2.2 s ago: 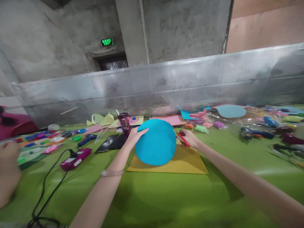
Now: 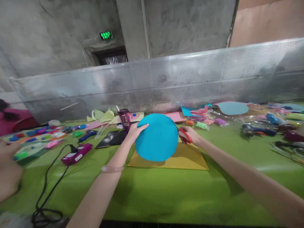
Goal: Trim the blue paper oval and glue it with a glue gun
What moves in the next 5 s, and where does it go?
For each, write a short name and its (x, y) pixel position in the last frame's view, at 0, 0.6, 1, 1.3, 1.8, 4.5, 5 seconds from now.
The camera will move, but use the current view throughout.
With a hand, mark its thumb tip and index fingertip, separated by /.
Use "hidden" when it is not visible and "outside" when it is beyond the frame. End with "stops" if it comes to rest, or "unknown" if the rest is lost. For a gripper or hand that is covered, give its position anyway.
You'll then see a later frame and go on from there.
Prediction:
blue paper oval: (157, 137) (156, 138) (156, 138) (153, 138) (150, 154) (153, 142) (154, 133)
red-handled scissors: (183, 134) (183, 134) (183, 134) (186, 129) (194, 136) (203, 136) hidden
left hand: (149, 124)/(148, 122) (148, 124)/(148, 122) (149, 124)/(148, 123) (147, 126)/(147, 124) (150, 142)/(150, 137) (149, 129)/(148, 129) (144, 123)/(145, 121)
right hand: (178, 134)/(182, 135) (178, 134)/(181, 135) (177, 134)/(182, 135) (184, 131)/(187, 132) (197, 138)/(194, 135) unknown

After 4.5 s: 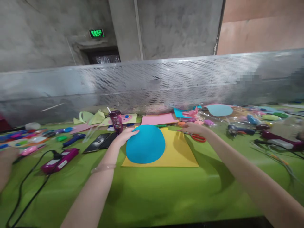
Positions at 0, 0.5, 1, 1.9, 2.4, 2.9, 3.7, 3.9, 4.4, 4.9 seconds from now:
blue paper oval: (145, 144) (147, 135) (155, 129) (165, 134) (157, 131) (153, 127) stops
red-handled scissors: (194, 136) hidden hidden (184, 119) (182, 123) (179, 128) stops
left hand: (141, 131)/(141, 131) (136, 125)/(138, 123) (138, 120)/(140, 119) (150, 129)/(151, 128) (142, 123)/(140, 128) (138, 122)/(139, 125) stops

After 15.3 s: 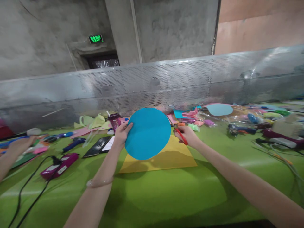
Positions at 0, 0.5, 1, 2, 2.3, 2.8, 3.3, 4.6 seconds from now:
blue paper oval: (148, 134) (149, 135) (149, 136) (148, 136) (148, 138) (149, 139) (149, 139) (157, 161)
left hand: (133, 123)/(134, 121) (136, 124)/(136, 122) (136, 124)/(136, 122) (135, 124)/(135, 122) (136, 124)/(136, 123) (137, 124)/(137, 124) (137, 125)/(137, 123) (150, 138)/(151, 138)
right hand: (173, 133)/(177, 135) (173, 133)/(177, 135) (174, 134)/(177, 136) (174, 135)/(178, 137) (175, 132)/(179, 135) (175, 135)/(178, 137) (174, 135)/(178, 137) (167, 136)/(171, 136)

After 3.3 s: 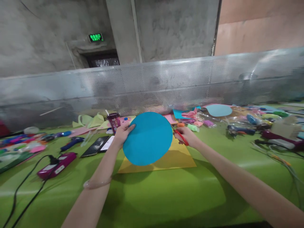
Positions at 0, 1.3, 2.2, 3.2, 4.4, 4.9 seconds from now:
blue paper oval: (148, 139) (156, 162) (148, 119) (152, 121) stops
red-handled scissors: (179, 134) (172, 132) (180, 126) stops
left hand: (136, 124)/(137, 123) (150, 138)/(150, 138) (133, 122)/(133, 123) (136, 123)/(136, 121) (136, 123)/(136, 120) unknown
right hand: (173, 135)/(178, 138) (166, 136)/(170, 137) (175, 129)/(178, 131) (175, 131)/(177, 133) stops

